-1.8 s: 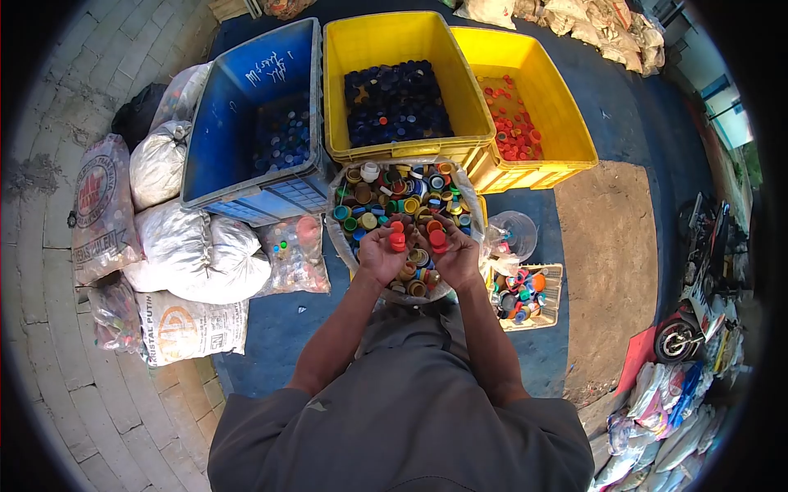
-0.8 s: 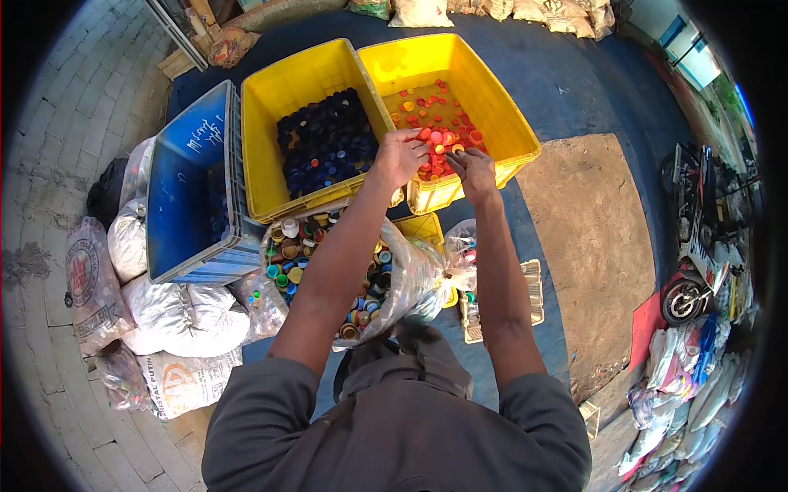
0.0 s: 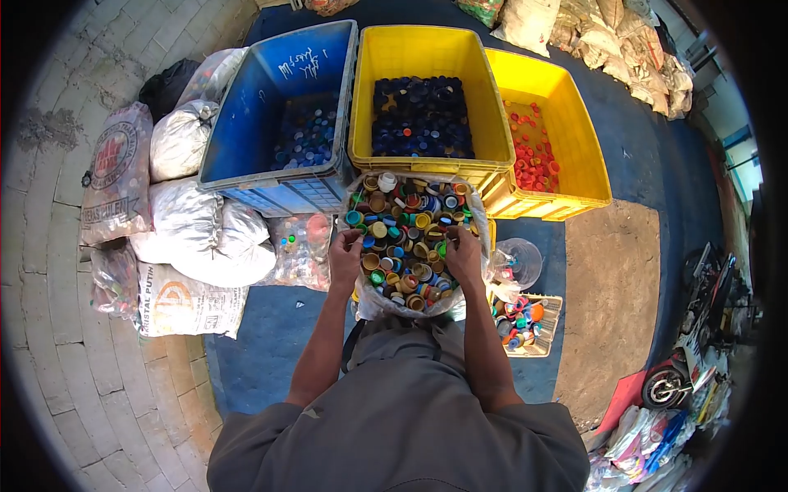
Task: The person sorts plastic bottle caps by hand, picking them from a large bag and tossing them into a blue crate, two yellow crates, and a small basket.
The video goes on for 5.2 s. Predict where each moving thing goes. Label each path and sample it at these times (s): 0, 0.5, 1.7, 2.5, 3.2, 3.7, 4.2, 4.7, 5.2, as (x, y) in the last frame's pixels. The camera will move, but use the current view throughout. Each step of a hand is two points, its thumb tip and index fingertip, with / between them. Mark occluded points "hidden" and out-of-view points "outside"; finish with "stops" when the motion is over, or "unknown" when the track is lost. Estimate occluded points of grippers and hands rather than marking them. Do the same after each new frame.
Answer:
bunch of blue bottle caps: hidden hidden (350, 261) (354, 257) (358, 254) (343, 277) (368, 244) (365, 248) (343, 273)
bunch of light blue bottle caps: hidden hidden hidden (423, 261) (404, 235) (393, 220) (443, 256) (445, 256) (463, 233)
left hand: (361, 237)/(361, 232) (372, 256)/(367, 242) (350, 239)/(355, 239) (363, 261)/(362, 252) (358, 256)/(356, 246) (342, 258)/(349, 262) (374, 249)/(367, 236) (366, 244)/(362, 235) (345, 253)/(352, 255)
right hand: (449, 240)/(449, 230) (441, 264)/(441, 250) (401, 258)/(405, 250) (431, 256)/(421, 246) (405, 239)/(406, 240) (390, 222)/(396, 218) (454, 234)/(447, 244) (444, 228)/(440, 234) (467, 208)/(460, 208)

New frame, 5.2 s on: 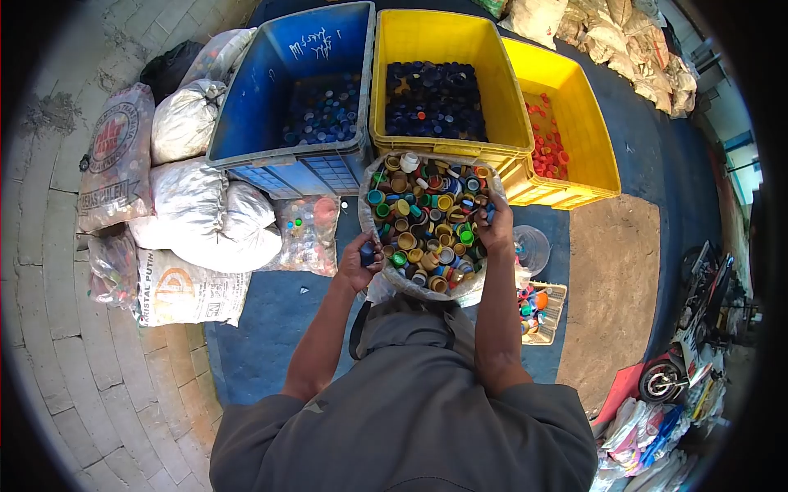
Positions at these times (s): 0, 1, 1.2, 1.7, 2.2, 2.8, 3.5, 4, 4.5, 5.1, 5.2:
bunch of blue bottle caps: (367, 253) (384, 249) (395, 247) (404, 256) (421, 251) (369, 222) hidden hidden hidden hidden hidden
bunch of light blue bottle caps: (489, 215) hidden hidden hidden (439, 240) (418, 228) hidden hidden hidden hidden hidden
left hand: (369, 233)/(376, 235) (384, 227)/(395, 226) (391, 235)/(402, 225) (402, 238)/(414, 232) (430, 235)/(435, 230) (362, 211)/(370, 201) (287, 123)/(304, 119) (389, 251)/(387, 237) (417, 250)/(410, 239) (409, 201)/(373, 206) (417, 200)/(379, 206)
right hand: (493, 190)/(486, 190) (505, 220)/(509, 220) (497, 236)/(502, 233) (489, 234)/(498, 233) (446, 234)/(442, 237) (423, 236)/(412, 211) (375, 126)/(376, 115) (482, 243)/(485, 231) (486, 246)/(488, 235) (472, 208)/(497, 208) (472, 203)/(497, 203)

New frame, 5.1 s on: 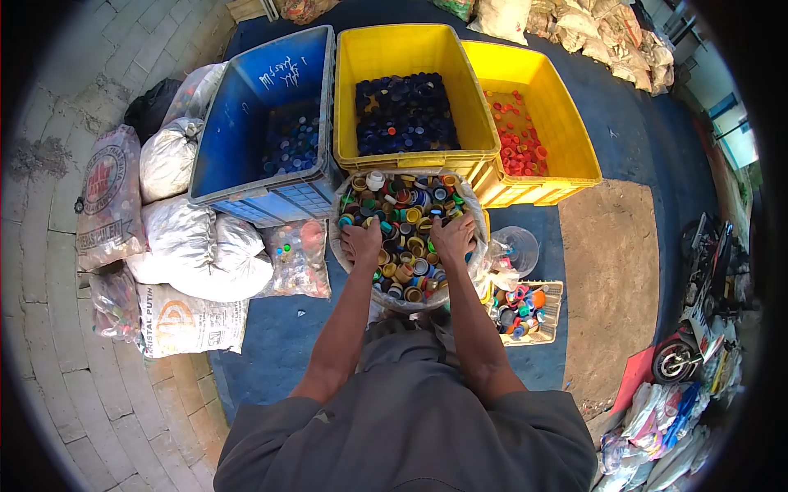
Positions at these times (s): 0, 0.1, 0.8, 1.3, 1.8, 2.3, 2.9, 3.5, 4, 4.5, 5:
large white plastic cap: (376, 181) (376, 181) (376, 181) (376, 181) (376, 181) (377, 181) (453, 243) (526, 334) hidden hidden hidden
left hand: (377, 219)/(344, 227) (384, 217)/(350, 226) (404, 239)/(378, 220) (369, 210)/(357, 209) (355, 206)/(353, 208) (386, 191)/(368, 180) (468, 253)/(454, 230) (504, 290)/(504, 273) (436, 247)/(432, 241) (378, 232)/(368, 226) (337, 198)/(332, 206)
right hand: (439, 218)/(465, 215) (438, 213)/(465, 210) (427, 205)/(440, 203) (397, 198)/(406, 186) (402, 196)/(400, 190) (436, 221)/(432, 222) (484, 246)/(466, 242) (539, 332)/(534, 323) (552, 333)/(540, 329) (456, 238)/(457, 225) (461, 181)/(473, 183)

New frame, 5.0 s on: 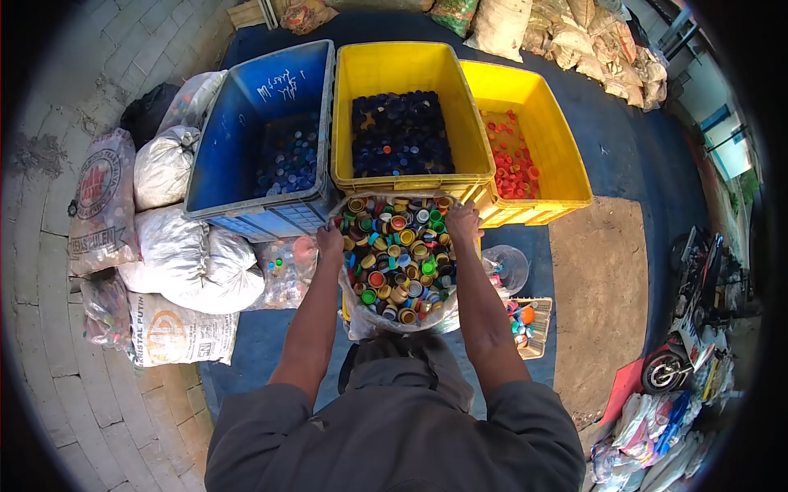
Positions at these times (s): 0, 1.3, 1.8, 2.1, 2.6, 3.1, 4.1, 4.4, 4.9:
large clear bag of mixed bottle caps: (396, 261) (437, 284) (424, 272) (419, 269) (423, 277) (422, 270) (424, 266) stops
left hand: (333, 218)/(327, 226) (351, 255)/(364, 257) (347, 241)/(353, 246) (373, 218)/(363, 212) (376, 210)/(378, 213) (363, 248)/(355, 256) (368, 309)/(375, 305) (376, 294)/(392, 291) (361, 277)/(360, 287)
right hand: (456, 205)/(467, 207) (534, 235)/(525, 245) (495, 237)/(500, 238) (464, 212)/(469, 210) (474, 208)/(471, 219) (492, 252)/(500, 258) (482, 308)/(476, 301) (486, 299)/(477, 296) (498, 266)/(491, 272)

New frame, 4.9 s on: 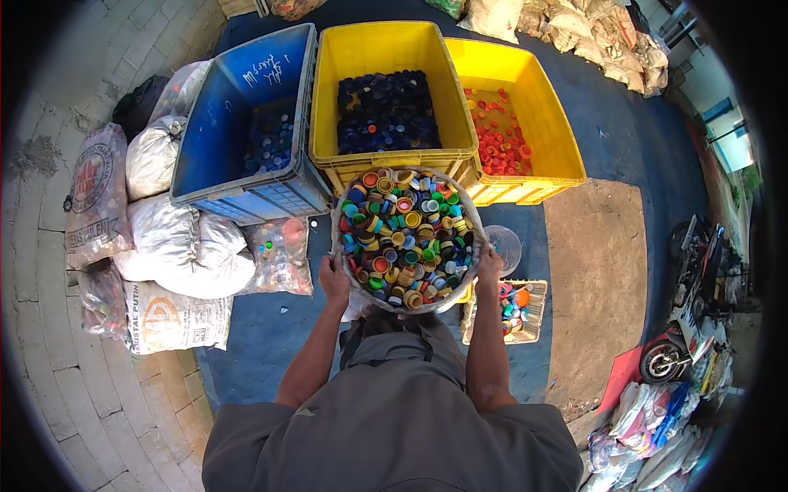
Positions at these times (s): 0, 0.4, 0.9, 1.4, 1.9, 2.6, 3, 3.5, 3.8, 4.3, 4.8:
bunch of blue bottle caps: hidden hidden hidden hidden hidden (339, 242) (349, 247) (344, 246) (352, 269) (356, 270) (353, 285)
bunch of teal and blue bottle caps: hidden hidden hidden hidden hidden hidden hidden (430, 276) (434, 282) (447, 258) (460, 236)
left hand: (339, 255)/(339, 265) (338, 254)/(339, 261) (347, 251)/(332, 244) (369, 230)/(378, 211) (352, 215)/(352, 199) (340, 237)/(338, 237) (350, 255)/(347, 238) (333, 229)/(350, 232) (352, 242)/(360, 245) (357, 248)/(362, 251) (356, 259)/(360, 263)
right hand: (482, 244)/(475, 250) (485, 240)/(478, 248) (481, 242)/(492, 238) (410, 250)/(419, 229) (428, 262)/(432, 252) (388, 255)/(395, 243) (420, 254)/(426, 251) (446, 254)/(435, 258) (448, 252)/(440, 256) (446, 234)/(447, 233) (460, 208)/(469, 204)

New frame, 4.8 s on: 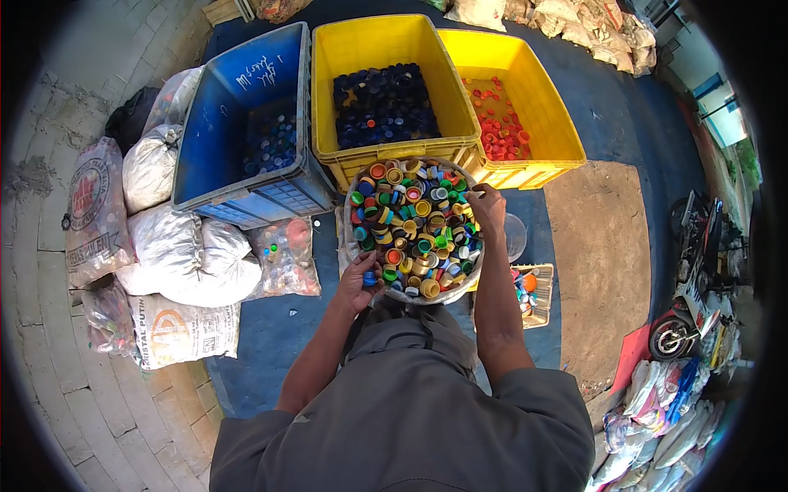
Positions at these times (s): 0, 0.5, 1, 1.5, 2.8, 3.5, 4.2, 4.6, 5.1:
bunch of blue bottle caps: (369, 278) (379, 271) (370, 237) (266, 192) hidden hidden hidden hidden hidden
bunch of teal and blue bottle caps: (471, 221) (480, 200) (432, 233) (316, 190) hidden hidden hidden hidden hidden
teal bottle cap: hidden hidden hidden hidden hidden hidden hidden (367, 227) (356, 251)
left hand: (371, 251)/(375, 255) (379, 246)/(387, 248) (362, 233)/(371, 219) (261, 193)/(262, 177) (350, 218)/(350, 214) (385, 229)/(397, 204) (392, 222)/(390, 205) (359, 224)/(358, 216) (351, 229)/(362, 228)
right hand: (469, 194)/(477, 190) (468, 200)/(474, 191) (439, 211)/(432, 214) (320, 193)/(315, 175) (433, 213)/(438, 195) (458, 250)/(459, 235) (460, 251)/(462, 239) (451, 240)/(452, 228) (424, 214)/(411, 202)

